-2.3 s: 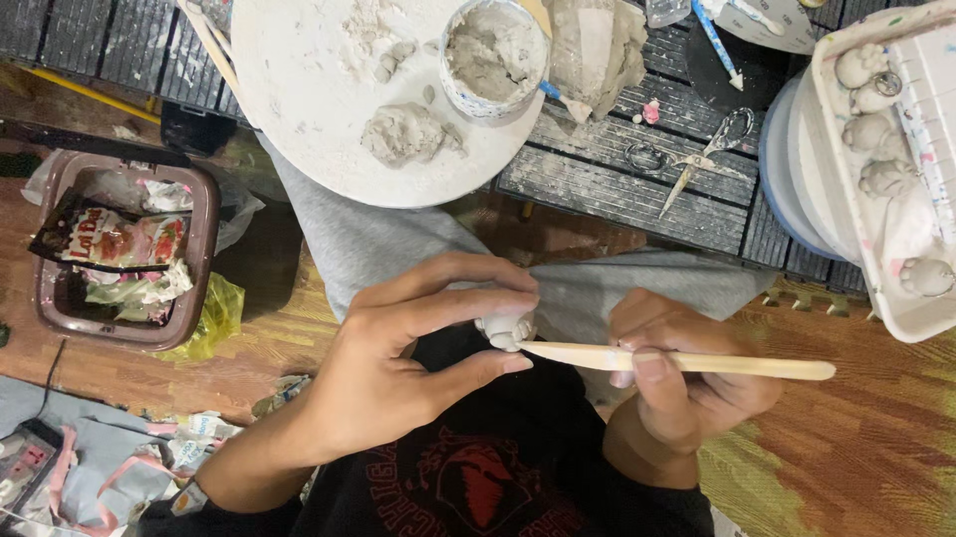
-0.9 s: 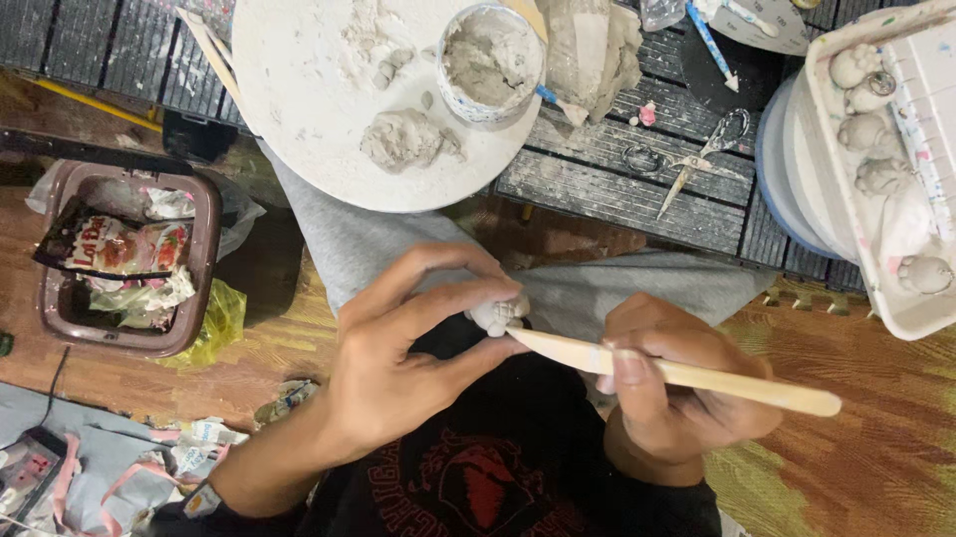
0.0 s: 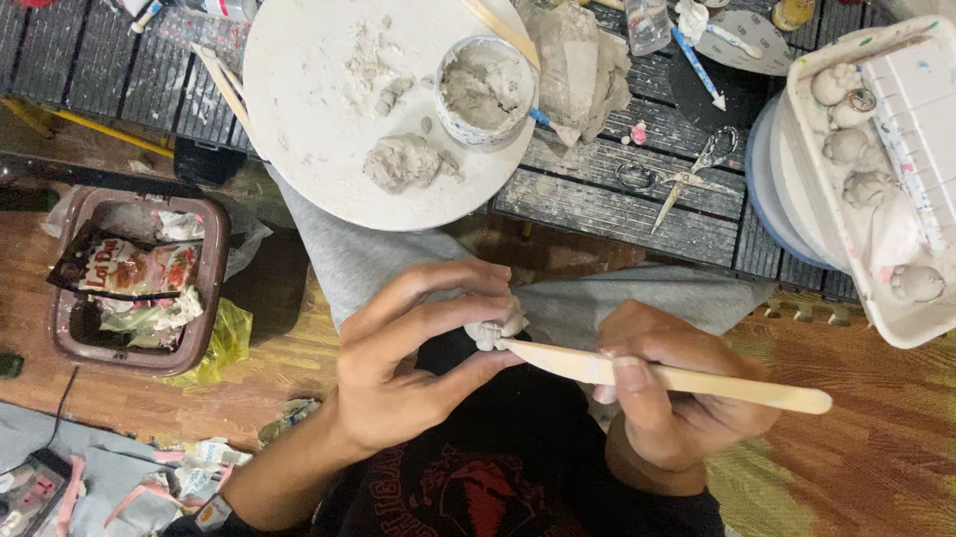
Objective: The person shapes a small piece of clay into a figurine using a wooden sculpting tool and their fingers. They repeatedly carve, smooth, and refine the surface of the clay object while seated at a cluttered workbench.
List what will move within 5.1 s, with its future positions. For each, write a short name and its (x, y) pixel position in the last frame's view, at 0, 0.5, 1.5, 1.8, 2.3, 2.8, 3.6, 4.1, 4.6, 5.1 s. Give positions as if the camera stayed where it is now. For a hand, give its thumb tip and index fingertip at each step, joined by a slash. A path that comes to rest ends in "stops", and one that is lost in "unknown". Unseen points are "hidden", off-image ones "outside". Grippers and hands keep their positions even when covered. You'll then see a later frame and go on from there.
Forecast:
small grey clay figurine: (494, 327) (530, 330) (557, 384) (565, 405) hidden hidden (409, 305) (418, 312) (466, 292) (258, 235)
wooden sculpting knife: (668, 377) (769, 404) outside outside hidden hidden hidden hidden hidden outside
left hand: (515, 354)/(504, 303) (572, 369)/(558, 314) (641, 492)/(635, 379) outside/(667, 426) unknown
right hand: (632, 359)/(633, 343) (723, 377)/(721, 361) outside outside unknown

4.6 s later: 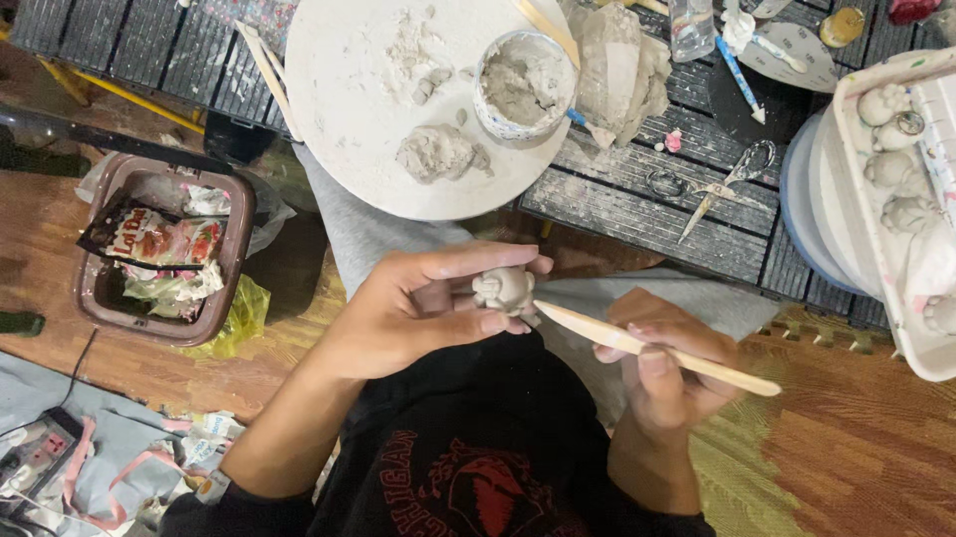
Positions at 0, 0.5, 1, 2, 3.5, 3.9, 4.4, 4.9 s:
small grey clay figurine: (505, 289) (442, 271) (322, 271) (324, 217) (300, 72) stops
wooden sculpting knife: (654, 351) (632, 316) (522, 234) (512, 192) (433, 76) stops
left hand: (497, 328)/(528, 246) (454, 318)/(466, 244) (320, 312)/(329, 231) (340, 261)/(319, 177) (270, 152)/(222, 101) (298, 188)/(279, 165) (372, 206)/(360, 185) (309, 136)/(287, 29)
right hand: (654, 360)/(640, 341) (641, 325)/(637, 304) (537, 246)/(536, 217) (512, 203)/(514, 191) (428, 136)/(440, 94) (423, 117)/(430, 88) (433, 121)/(443, 97) (437, 123)/(442, 100)

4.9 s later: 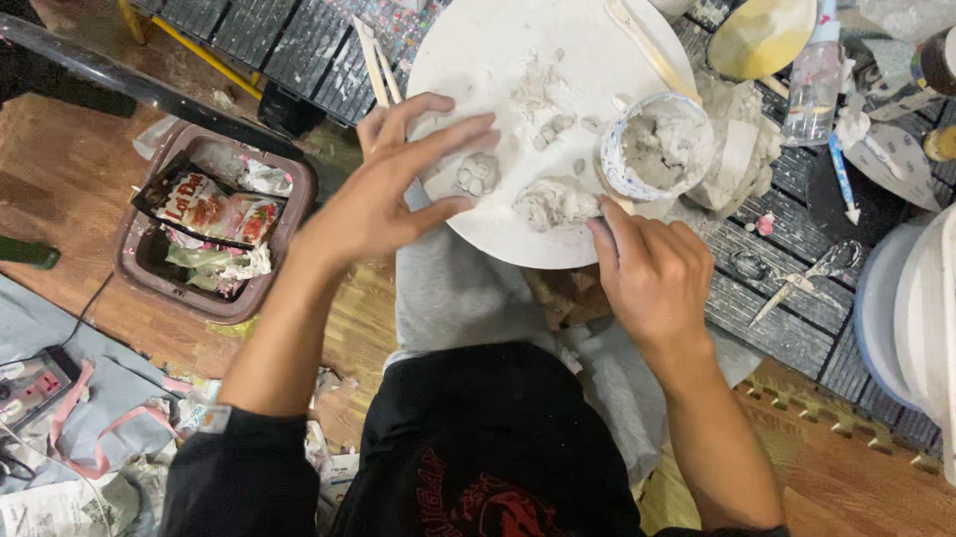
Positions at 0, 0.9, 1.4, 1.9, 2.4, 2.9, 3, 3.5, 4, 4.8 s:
small grey clay figurine: (478, 175) (470, 154) (483, 169) stops
tiny pinch of grey clay: hidden (589, 205) (608, 206) (624, 224) (633, 222) (632, 258) (630, 257) (637, 272) (579, 197) (611, 298)
left hand: (466, 215)/(485, 120) (471, 191)/(485, 105) (491, 211)/(488, 143) (511, 198)/(491, 150) (567, 243)/(584, 181) (632, 280)/(651, 254) (627, 279)/(639, 253) (626, 285)/(637, 265) (570, 209)/(583, 174) (597, 299)/(606, 299)
right hand: (592, 223)/(606, 205) (590, 222)/(603, 203) (604, 222)/(624, 209) (618, 235)/(639, 217) (636, 245)/(639, 213) (642, 268)/(626, 244) (649, 268)/(632, 248) (651, 277)/(635, 257) (636, 251)/(660, 232) (605, 329)/(629, 291)

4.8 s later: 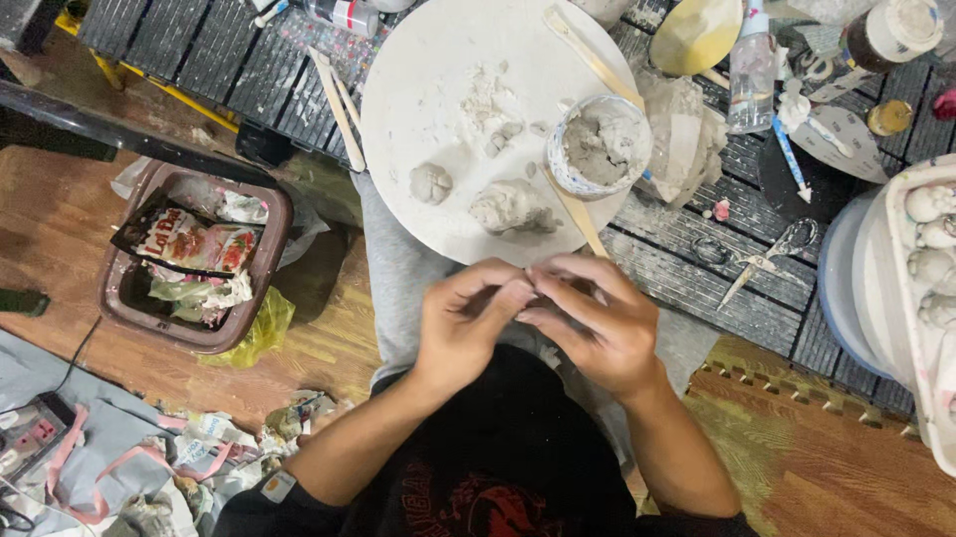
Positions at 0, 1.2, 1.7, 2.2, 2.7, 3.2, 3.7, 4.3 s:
tiny pinch of grey clay: (529, 283) (600, 258) (541, 226) (537, 221) (577, 228) (587, 263) (585, 253) (611, 221)
left hand: (519, 287)/(529, 286) (523, 301)/(553, 280) outside/(554, 536) outside/(594, 526) (565, 232)/(584, 214) (560, 271)/(569, 252) (559, 246)/(569, 230) (576, 249)/(615, 210)
right hand: (525, 313)/(538, 274) (595, 266)/(603, 253) (538, 236)/(549, 215) (539, 231)/(548, 215) (576, 235)/(609, 222) (588, 278)/(607, 252) (599, 271)/(615, 245) (606, 236)/(619, 190)

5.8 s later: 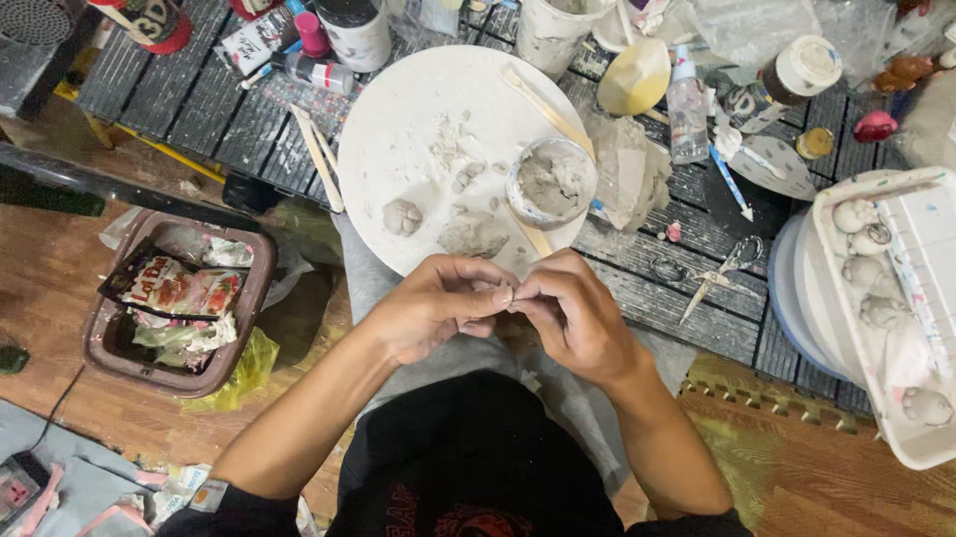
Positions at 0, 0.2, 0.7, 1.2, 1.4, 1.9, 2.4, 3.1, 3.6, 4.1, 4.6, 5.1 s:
tiny pinch of grey clay: (511, 294) (501, 278) (444, 267) (491, 266) hidden hidden hidden hidden hidden hidden hidden (589, 430)
left hand: (505, 292)/(518, 291) (481, 281)/(492, 284) (434, 266)/(465, 281) (476, 276)/(489, 261) (551, 328)/(551, 314) (720, 404)/(732, 389) (696, 447)/(720, 282) (538, 382)/(615, 292) (537, 352)/(621, 292) (541, 328)/(646, 289) (552, 395)/(678, 347) (559, 323)/(680, 328)
right hand: (519, 298)/(528, 284) (513, 282)/(521, 267) (479, 217)/(475, 197) (513, 209)/(505, 183) (595, 259)/(561, 237) (923, 351)/(803, 276) outside/(760, 423) (562, 505)/(673, 379) outside/(688, 451) (583, 480)/(681, 350) outside/(644, 401) (587, 473)/(599, 431)

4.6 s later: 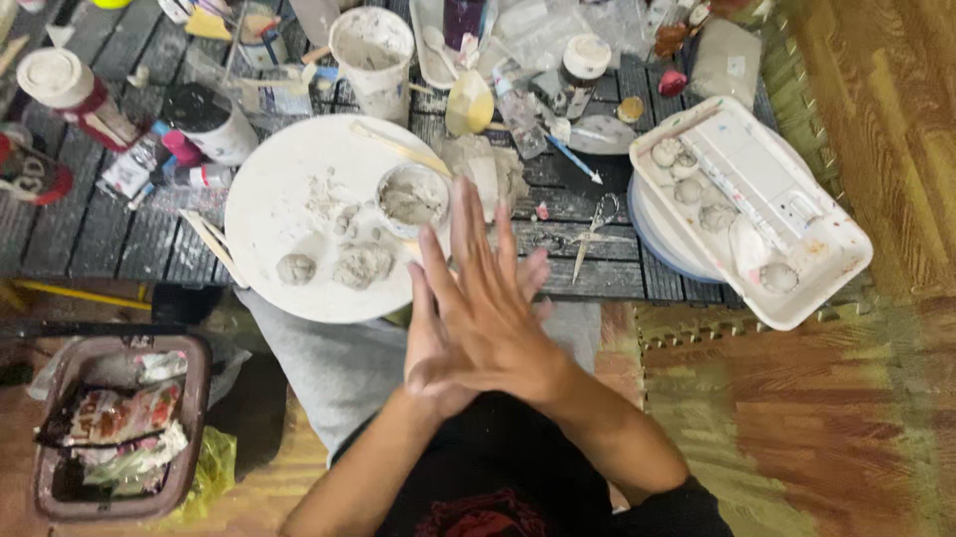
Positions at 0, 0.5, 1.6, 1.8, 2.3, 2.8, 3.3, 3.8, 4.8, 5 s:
tiny pinch of grey clay: hidden (455, 320) (468, 299) (485, 303) (474, 317) (484, 341) (477, 338) (483, 331) (476, 404) (473, 394)
left hand: (400, 290)/(474, 225) (402, 246)/(490, 221) (459, 282)/(479, 274) (456, 290)/(474, 279) (472, 325)/(481, 309) (475, 347)/(488, 337) (467, 345)/(487, 336) (480, 348)/(489, 329) (480, 425)/(468, 349) (467, 423)/(470, 336)
right hand: (427, 392)/(436, 251) (464, 352)/(454, 312) (473, 309)/(479, 293) (478, 313)/(492, 270) (470, 331)/(510, 272) (480, 358)/(484, 315) (477, 354)/(480, 334) (473, 346)/(485, 334) (490, 437)/(483, 403) (482, 425)/(477, 391)

